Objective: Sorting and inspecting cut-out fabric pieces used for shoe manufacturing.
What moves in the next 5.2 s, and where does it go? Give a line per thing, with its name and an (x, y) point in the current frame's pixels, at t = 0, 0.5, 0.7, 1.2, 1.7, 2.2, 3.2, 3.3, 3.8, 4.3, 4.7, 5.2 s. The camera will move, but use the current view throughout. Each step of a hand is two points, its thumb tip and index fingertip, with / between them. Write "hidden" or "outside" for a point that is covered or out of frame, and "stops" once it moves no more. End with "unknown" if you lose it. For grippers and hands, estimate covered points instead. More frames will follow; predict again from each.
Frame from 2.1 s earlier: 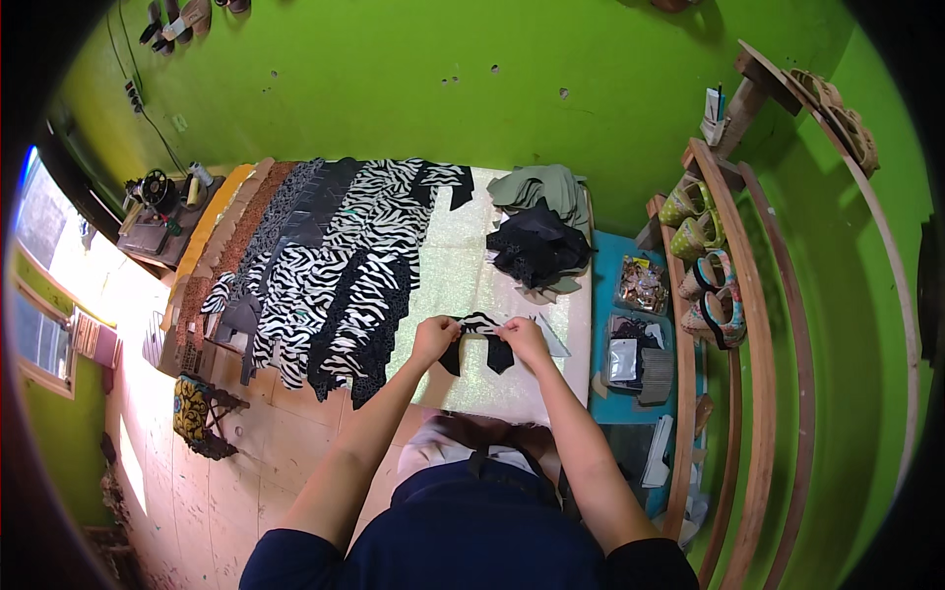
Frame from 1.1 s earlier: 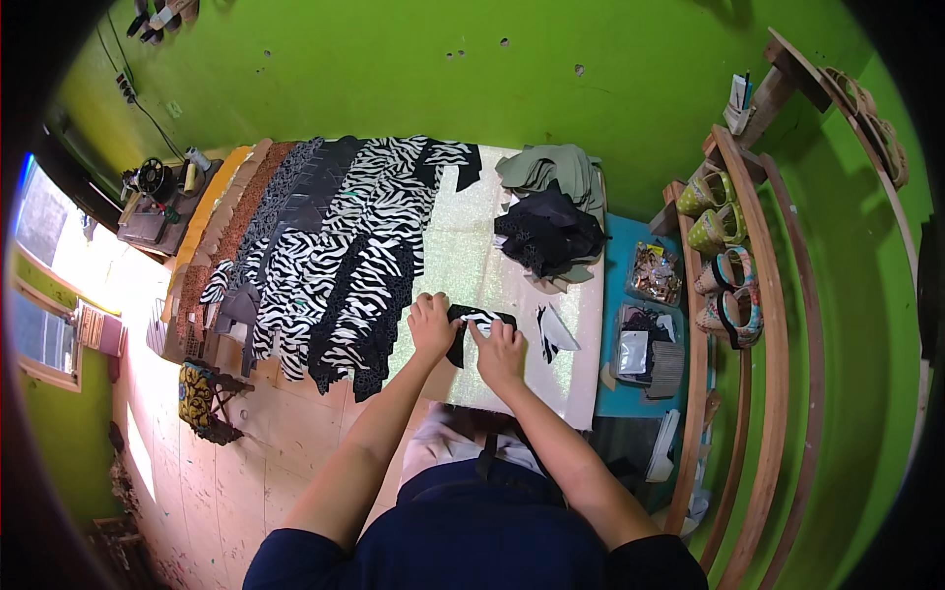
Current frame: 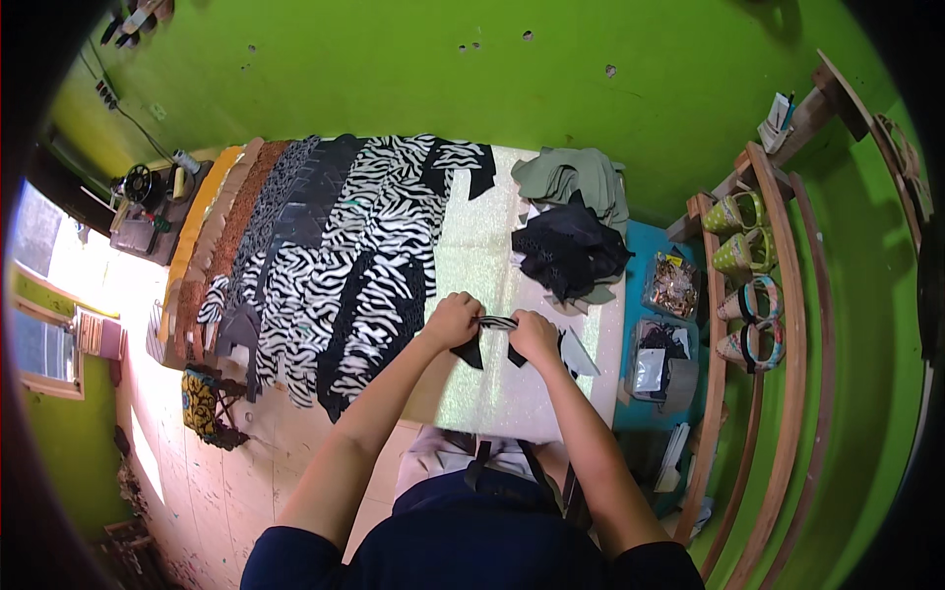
black U-shaped fabric piece: (511, 338) (480, 203) (477, 197) (484, 189) stops
zebra-print fabric strip: (498, 322) (465, 185) (462, 181) (469, 172) stops
black U-shaped fabric piece: hidden hidden hidden hidden (552, 249) (560, 252) (522, 303) (513, 322) (494, 362) (511, 370) (514, 382) (514, 382)
zebra-print fabric strip: (576, 354) (576, 354) (576, 354) (576, 354) (576, 354) (576, 354) (576, 354) (576, 354) (576, 354) (572, 353) (531, 358) (501, 362)
black U-shaped fabric piece: hidden hidden hidden hidden hidden hidden hidden (509, 287) (508, 308) stops
left hand: (475, 318)/(480, 310) (440, 186)/(423, 156) (438, 184)/(421, 152) (470, 192)/(474, 169) (531, 275)/(536, 243) (529, 250)/(531, 237) (518, 289)/(517, 273) (503, 299)/(498, 285) (470, 361)/(463, 341) (503, 365)/(502, 344) (519, 359)/(515, 342) (479, 365)/(467, 366)
right hand: (516, 328)/(515, 324) (487, 193)/(491, 187) (487, 191)/(493, 186) (493, 198)/(499, 183) (550, 261)/(555, 242) (581, 240)/(581, 236) (532, 303)/(535, 280) (529, 318)/(535, 302) (523, 367)/(528, 349) (575, 353)/(587, 343) (551, 351)/(548, 344) (513, 367)/(520, 357)

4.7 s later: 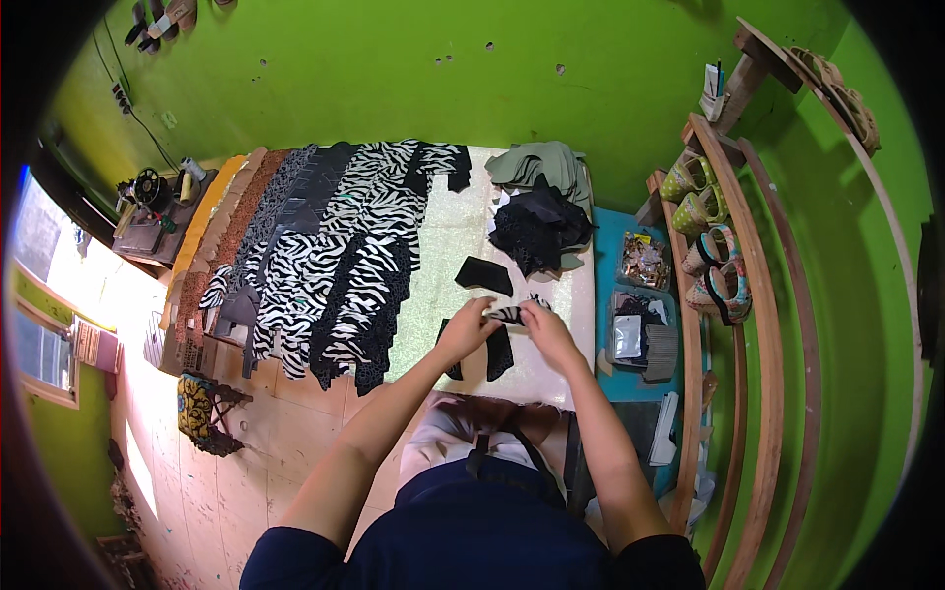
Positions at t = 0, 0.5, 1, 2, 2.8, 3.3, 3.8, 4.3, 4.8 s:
black U-shaped fabric piece: (492, 338) (492, 338) (488, 344) (493, 349) (453, 198) (454, 193) stops
zebra-print fabric strip: (506, 314) (481, 327) (472, 330) (482, 333) (437, 185) (437, 179) stops
left hand: (496, 320)/(492, 306) (460, 334)/(450, 338) (454, 338)/(441, 336) (462, 342)/(459, 322) (422, 194)/(410, 195) (420, 188)/(412, 179) (480, 217)/(483, 213) (486, 288)/(474, 263) (477, 291)/(471, 270)
right hand: (525, 312)/(523, 307) (493, 336)/(500, 327) (494, 336)/(492, 317) (495, 344)/(498, 319) (459, 197)/(464, 199) (464, 190)/(469, 184) (508, 217)/(504, 206) (515, 265)/(505, 249) (502, 278)/(503, 272)

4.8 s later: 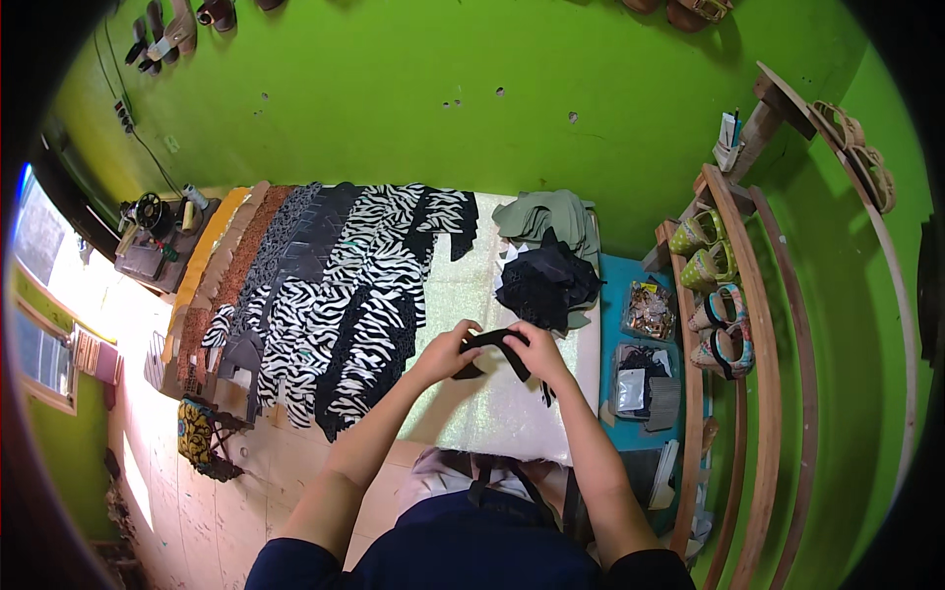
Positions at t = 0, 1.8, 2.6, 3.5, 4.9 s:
black U-shaped fabric piece: (492, 341) (494, 397) (494, 397) (498, 384) (456, 242)
zebra-print fabric strip: (546, 394) (521, 385) (479, 374) (483, 372) (444, 233)
left hand: (483, 352)/(478, 330) (501, 367)/(505, 372) (456, 377)/(451, 381) (459, 380)/(462, 361) (442, 254)/(440, 241)
right hand: (508, 339)/(510, 331) (527, 390)/(526, 378) (494, 373)/(501, 368) (497, 375)/(504, 355) (479, 262)/(476, 247)

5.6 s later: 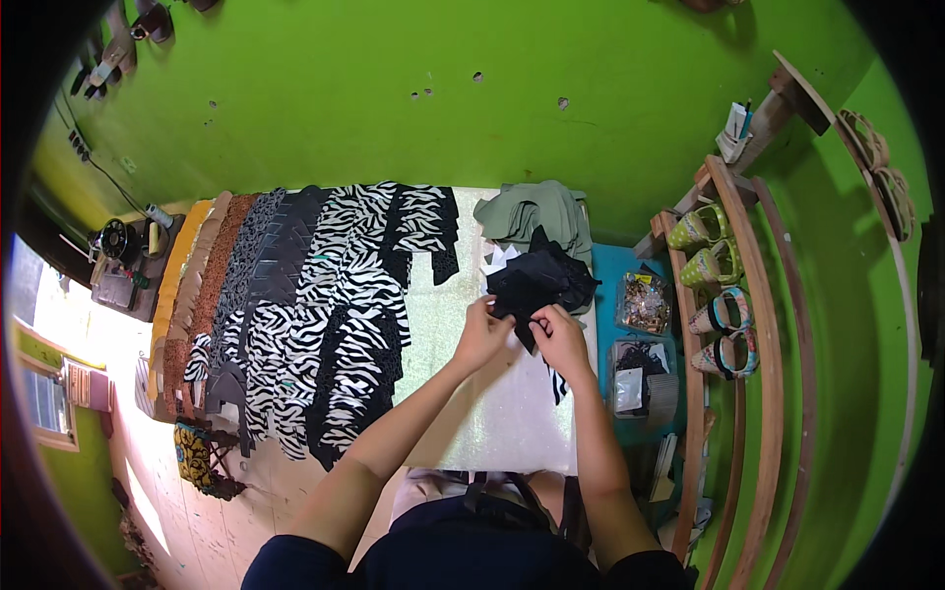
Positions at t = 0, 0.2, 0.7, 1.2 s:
black U-shaped fabric piece: (520, 304) (528, 324) (496, 399) (490, 368)
left hand: (512, 316)/(502, 303) (514, 319)/(511, 316) (494, 402)/(524, 375) (454, 379)/(444, 346)
right hand: (537, 326)/(541, 320) (525, 346)/(530, 340) (523, 389)/(516, 346) (511, 370)/(515, 363)

